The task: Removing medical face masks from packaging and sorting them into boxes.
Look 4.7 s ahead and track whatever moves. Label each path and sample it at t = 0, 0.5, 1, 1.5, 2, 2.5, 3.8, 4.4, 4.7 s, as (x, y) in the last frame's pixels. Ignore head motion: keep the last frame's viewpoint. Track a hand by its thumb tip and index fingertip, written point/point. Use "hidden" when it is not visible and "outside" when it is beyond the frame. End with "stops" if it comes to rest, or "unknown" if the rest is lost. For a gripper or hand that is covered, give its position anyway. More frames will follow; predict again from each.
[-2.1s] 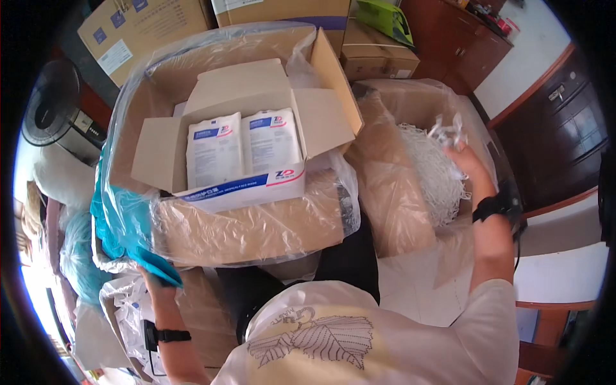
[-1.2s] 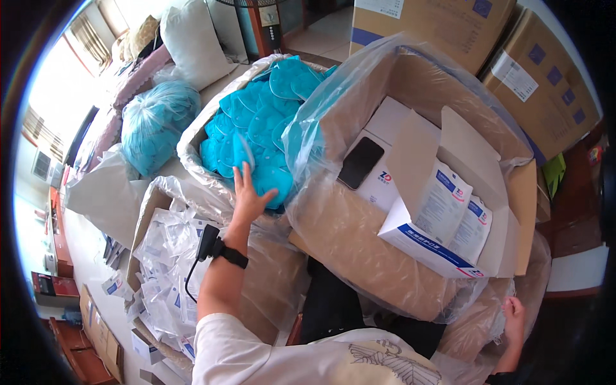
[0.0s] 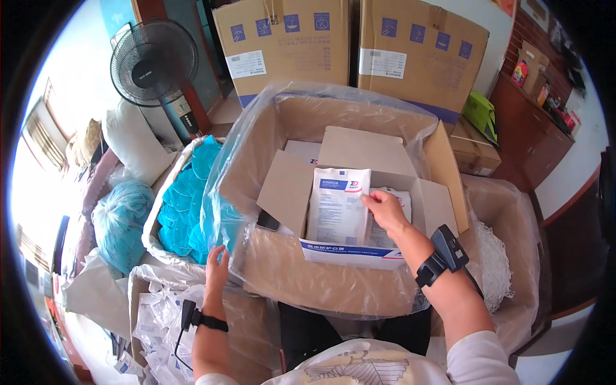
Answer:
white mask packets: (340, 206) (344, 199) (373, 183) (373, 278) (337, 325) (319, 323) (269, 317) (198, 321) hidden
teal folded masks: hidden hidden hidden hidden hidden (308, 296) (381, 194) (349, 246) (350, 273)
bunch of white elastic straps: hidden hidden hidden hidden hidden hidden (319, 227) (307, 250) (310, 291)
left hand: (224, 254)/(221, 248) (297, 236)/(296, 220) (351, 165)/(343, 159) (371, 254)/(365, 246) (336, 278)/(339, 284) (290, 249)/(294, 254) (224, 303)/(233, 304) (224, 328)/(222, 328) (182, 312)/(179, 312)
right hand: (361, 197)/(362, 202) (370, 189)/(371, 186) (396, 184)/(394, 174) (393, 256)/(398, 245) (356, 299)/(361, 296) (361, 354)/(358, 345) (399, 230)/(400, 210) (387, 247)/(382, 228) (388, 268)/(379, 250)

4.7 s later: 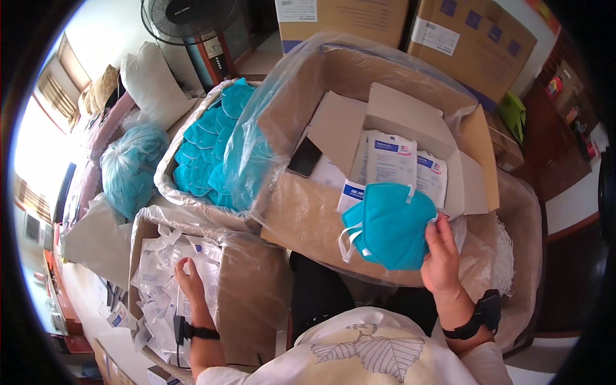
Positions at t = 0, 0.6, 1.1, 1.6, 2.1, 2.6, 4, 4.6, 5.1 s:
teal folded masks: (393, 225) (412, 278) (395, 278) (390, 276) (399, 268) (366, 237) (337, 311) (323, 317) (321, 311)
bunch of white elastic straps: (348, 241) (396, 264) hidden hidden hidden (393, 250) (374, 282) (366, 293) (368, 284)
left hand: (189, 261)/(186, 260) (383, 290)/(371, 294) (373, 262)/(374, 258) (392, 271)/(385, 264) (410, 241)/(410, 227) (394, 189)/(388, 190) (371, 295)/(368, 282) (362, 297)/(350, 306) (363, 290)/(357, 296)
right hand: (433, 225)/(424, 206) (453, 269)/(447, 272) (412, 290)/(407, 287) (430, 266)/(434, 257) (405, 255)/(410, 252) (408, 270)/(400, 266) (379, 283)/(379, 288) (380, 292)/(378, 290) (376, 285)/(372, 288)

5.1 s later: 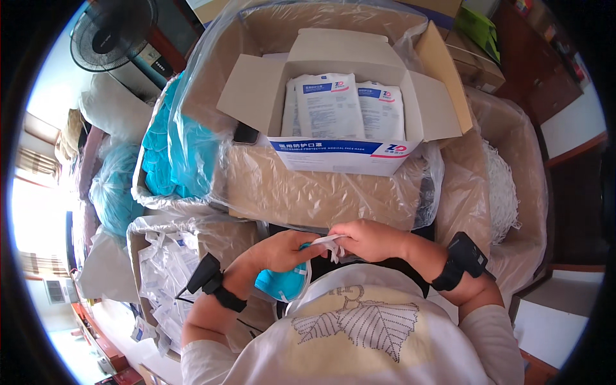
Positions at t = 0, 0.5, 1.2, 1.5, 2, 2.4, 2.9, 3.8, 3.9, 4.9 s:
teal folded masks: (284, 279) (284, 285) (277, 288) (283, 290) (273, 305) (286, 274) (292, 269) (280, 269) (280, 269) (279, 251)
bunch of white elastic straps: (329, 243) (333, 252) (327, 256) (333, 259) (353, 283) (306, 206) (315, 217) (319, 234) (321, 233) (272, 204)
left hand: (323, 250)/(323, 257) (325, 258)/(325, 261) (314, 257)/(309, 265) (322, 262)/(317, 271) (314, 293)/(309, 293) (288, 215)/(292, 245) (308, 222)/(308, 245) (312, 247)/(304, 243) (312, 247)/(303, 243) (251, 194)/(268, 186)
right hand: (338, 242)/(336, 245) (349, 255)/(345, 250) (341, 261)/(339, 268) (333, 265)/(337, 273) (401, 282)/(403, 284) (383, 206)/(378, 217) (336, 236)/(326, 251) (323, 250)/(323, 257) (322, 253)/(322, 258) (339, 251)/(339, 249)

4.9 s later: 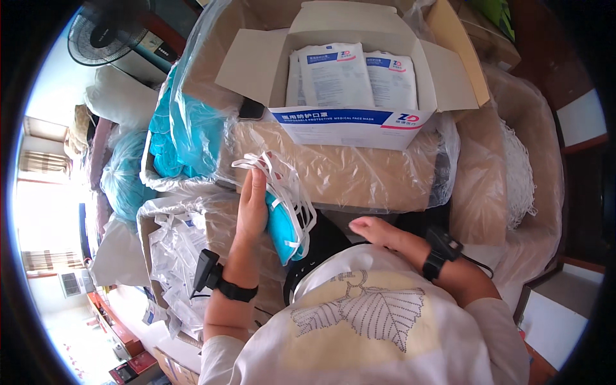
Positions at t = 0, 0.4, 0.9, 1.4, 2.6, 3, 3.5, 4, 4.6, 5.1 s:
teal folded masks: (285, 228) (318, 203) (313, 198) (305, 204) (274, 206) (206, 178) (252, 221) (294, 213) (280, 203) (191, 158)
bunch of white elastic straps: (277, 178) (296, 171) (363, 166) (276, 149) (295, 193) (331, 232) (272, 177) (340, 226) (302, 191) (444, 205)
left hand: (255, 168)/(273, 160) (278, 179)/(277, 171) (294, 188)/(268, 165) (289, 192)/(250, 156) (295, 157)/(285, 168) (170, 151)/(186, 161) (233, 158)/(247, 187) (294, 176)/(297, 164) (302, 159)/(289, 168) (161, 138)/(171, 138)
right hand: (350, 229)/(351, 226) (337, 186)/(328, 184) (380, 177)/(377, 169) (326, 200)/(326, 191) (301, 198)/(309, 197) (336, 243)/(340, 240) (274, 197)/(267, 166) (305, 193)/(311, 179) (309, 200)/(314, 196) (458, 194)/(452, 187)

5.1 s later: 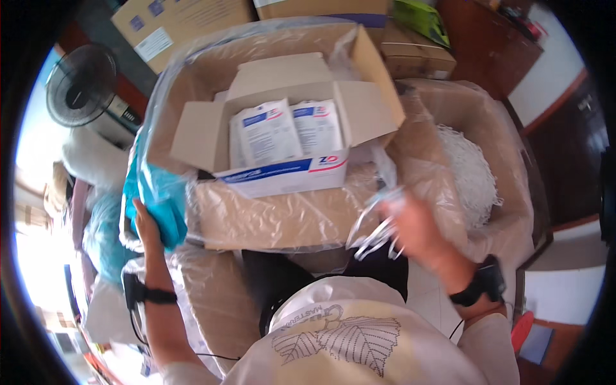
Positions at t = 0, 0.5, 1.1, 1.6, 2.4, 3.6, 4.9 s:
teal folded masks: (162, 218) (217, 248) (133, 210) (133, 210) hidden hidden hidden
white mask packets: (269, 132) (269, 132) (269, 132) (274, 135) (260, 106) (286, 293) (256, 246)
left hand: (135, 200)/(143, 200) (200, 246)/(217, 238) (146, 227)/(150, 229) (228, 192)/(217, 171) (229, 130)/(235, 111) (282, 249)/(295, 256) (230, 214)/(236, 212)
right hand: (388, 213)/(382, 208) (467, 133)/(466, 126) (404, 99)/(401, 91) (288, 113)/(295, 118) (323, 74)/(315, 65) (291, 257)/(306, 248) (263, 233)/(268, 227)

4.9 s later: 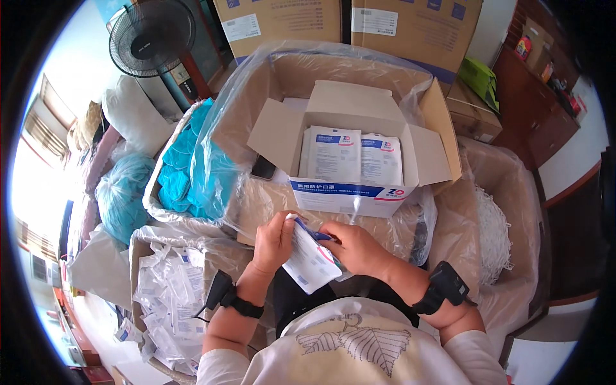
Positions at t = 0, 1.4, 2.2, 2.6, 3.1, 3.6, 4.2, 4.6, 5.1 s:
white mask packets: (310, 255) (278, 248) (197, 283) hidden hidden hidden hidden hidden hidden
teal folded masks: hidden (297, 228) (301, 237) (318, 256) (373, 274) (365, 277) (349, 278) (344, 287) (312, 314)
left hand: (292, 219)/(297, 218) (234, 229)/(238, 230) (226, 287)/(228, 283) (201, 272)/(210, 271) (344, 250)/(337, 220) (337, 264)/(344, 249) (345, 281)/(345, 254) (333, 285)/(337, 255) (317, 301)/(327, 282)
right hand: (321, 245)/(325, 240) (328, 210)/(330, 211) (327, 222)/(327, 224) (345, 243)/(342, 243) (397, 266)/(393, 262) (422, 250)/(409, 244) (374, 253)/(375, 239) (368, 258)/(372, 237) (327, 305)/(316, 277)

